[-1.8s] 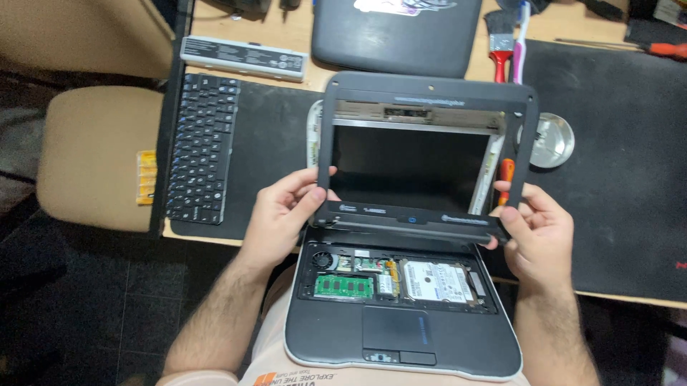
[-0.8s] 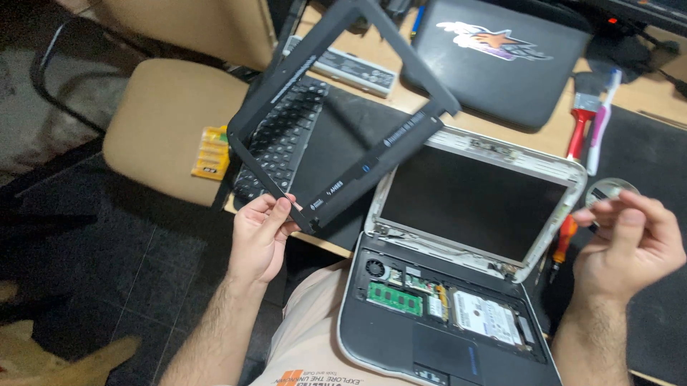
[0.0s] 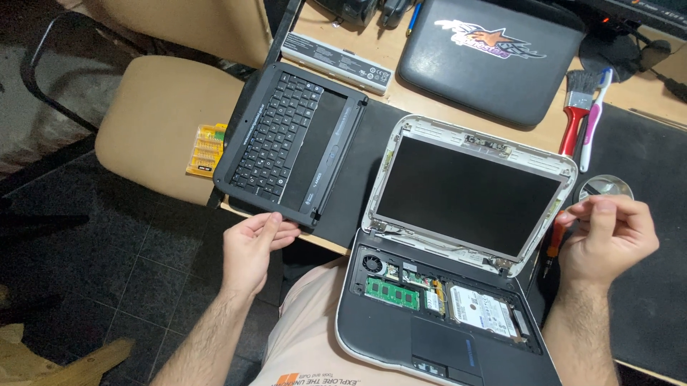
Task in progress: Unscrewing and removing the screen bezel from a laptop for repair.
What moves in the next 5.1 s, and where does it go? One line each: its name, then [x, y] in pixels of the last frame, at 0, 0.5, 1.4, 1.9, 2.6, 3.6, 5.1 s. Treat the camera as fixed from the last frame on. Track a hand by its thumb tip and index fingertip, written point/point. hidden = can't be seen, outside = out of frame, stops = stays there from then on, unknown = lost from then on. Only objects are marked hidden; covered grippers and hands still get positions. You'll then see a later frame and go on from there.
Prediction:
open laptop: [438, 257] [438, 257] [438, 257] [438, 257] [432, 262] [424, 271] [431, 271]
stubby red and orange screwdriver: [555, 240] [555, 240] [555, 240] [555, 240] [555, 240] [600, 215] [592, 206]
left hand: [279, 214]/[290, 219] [326, 226]/[325, 211] [318, 208]/[323, 200] [325, 210]/[331, 204] [377, 182]/[385, 158] [381, 178]/[393, 152] [433, 254]/[463, 183]
right hand: [605, 196]/[591, 204] [599, 197]/[590, 204] [587, 200]/[578, 206] [580, 201]/[575, 207] [549, 227]/[564, 201] [590, 218]/[600, 204] [566, 206]/[603, 181]

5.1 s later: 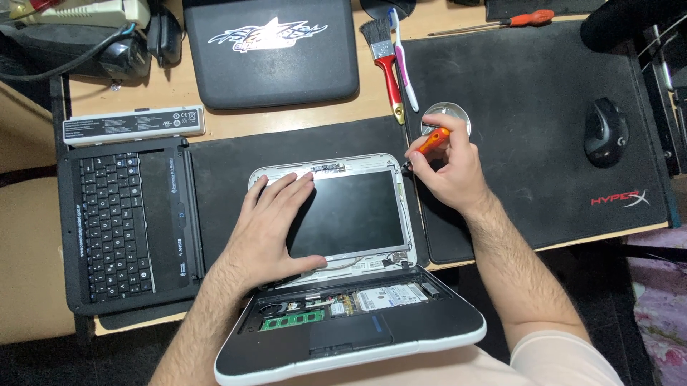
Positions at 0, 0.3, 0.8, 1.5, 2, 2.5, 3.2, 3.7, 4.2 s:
stubby red and orange screwdriver: [428, 146] [427, 146] [422, 148] [416, 151] [410, 152] [410, 155] [418, 152] [423, 139] [476, 98]
left hand: [327, 262]/[314, 185] [326, 263]/[311, 190] [324, 262]/[308, 192] [325, 262]/[312, 199] [324, 263]/[313, 200] [324, 264]/[314, 203] [325, 263]/[314, 193] [324, 264]/[316, 194] [325, 248]/[307, 189]
right hand: [413, 154]/[427, 118] [412, 155]/[425, 119] [409, 155]/[418, 120] [409, 157]/[416, 134] [406, 140]/[412, 133] [416, 139]/[413, 136] [420, 150]/[416, 132] [416, 131]/[406, 112] [457, 115]/[454, 100]

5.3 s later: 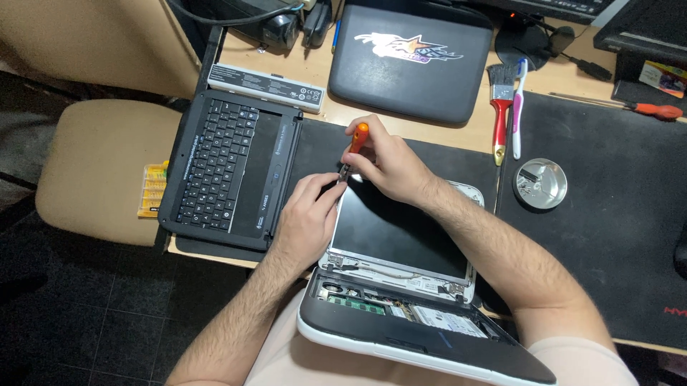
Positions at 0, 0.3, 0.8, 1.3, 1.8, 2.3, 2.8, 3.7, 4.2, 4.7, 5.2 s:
stubby red and orange screwdriver: [355, 145] [357, 146] [354, 149] [343, 161] [349, 157] [355, 155] [349, 166] [345, 157] [351, 147] stops
right hand: [347, 156]/[348, 133] [345, 160]/[349, 137] [346, 161]/[349, 139] [342, 167]/[335, 142] [349, 150]/[341, 127] [352, 143]/[351, 135] [346, 151]/[342, 148] [350, 137]/[332, 142] [355, 137]/[340, 132] [353, 140]/[338, 139] [354, 141]/[336, 141]

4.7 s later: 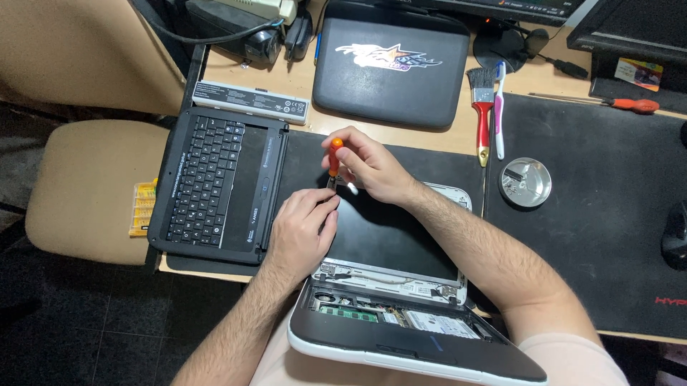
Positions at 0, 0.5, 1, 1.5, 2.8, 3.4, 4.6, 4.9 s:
stubby red and orange screwdriver: [334, 160] [334, 160] [335, 171] [334, 164] [593, 168] [548, 237] [514, 286] [514, 293]
left hand: [334, 210]/[339, 199] [334, 209]/[338, 199] [330, 208]/[338, 200] [329, 211]/[335, 203] [332, 209]/[338, 199] [330, 213]/[332, 193] [312, 205]/[316, 183] [308, 205]/[313, 184]
right hand: [339, 150]/[324, 150] [340, 151]/[323, 152] [334, 158]/[324, 158] [341, 151]/[319, 139] [567, 167]/[573, 166] [526, 233]/[521, 226] [497, 281]/[539, 280] [499, 293]/[534, 300]

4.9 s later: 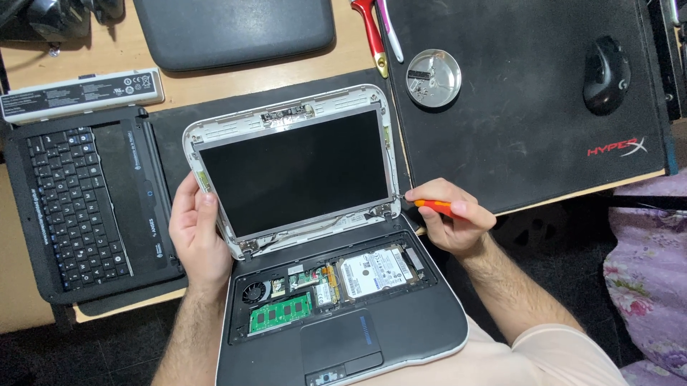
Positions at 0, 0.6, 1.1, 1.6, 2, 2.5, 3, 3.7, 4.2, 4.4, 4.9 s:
stubby red and orange screwdriver: [435, 206] [421, 212] [422, 216] [422, 219] [426, 214] [426, 207] [466, 147] [478, 65] [241, 242] [244, 238] [236, 249]
left hand: [200, 194]/[199, 167] [202, 194]/[202, 168] [202, 194]/[202, 169] [202, 193]/[202, 169] [202, 192]/[199, 165] [203, 191]/[199, 164] [203, 194]/[195, 164] [240, 243]/[219, 191] [245, 241]/[224, 197] stops
right hand: [423, 210]/[453, 207] [440, 227]/[446, 202] [443, 223]/[415, 222] [461, 233]/[430, 203] [457, 220]/[420, 200] [421, 225]/[424, 196] [511, 141]/[484, 124] [446, 63]/[447, 66] [244, 248]/[219, 246] [247, 246]/[223, 243] [241, 254]/[212, 255]

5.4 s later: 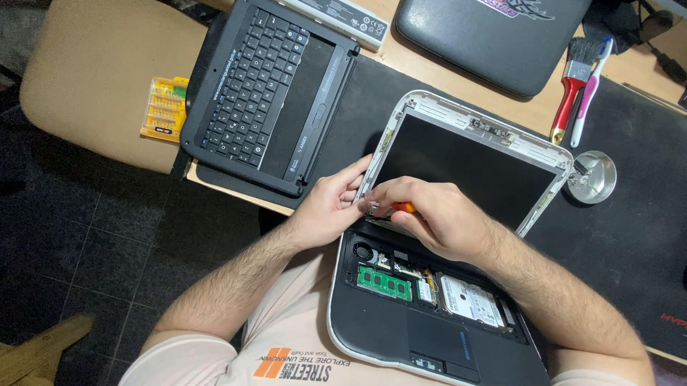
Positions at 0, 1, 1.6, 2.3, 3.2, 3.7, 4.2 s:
open laptop: [435, 251] [434, 251] [434, 252] [434, 252] [431, 254] [431, 245] [426, 238]
stubby red and orange screwdriver: [399, 207] [378, 220] [371, 226] [384, 208] [397, 188] [623, 205] [676, 198]
right hand: [391, 213]/[377, 204] [373, 241]/[368, 223] [374, 231]/[346, 224] [384, 206]/[355, 203] [393, 193]/[380, 175] [628, 207]/[629, 191] [648, 184]/[654, 184]

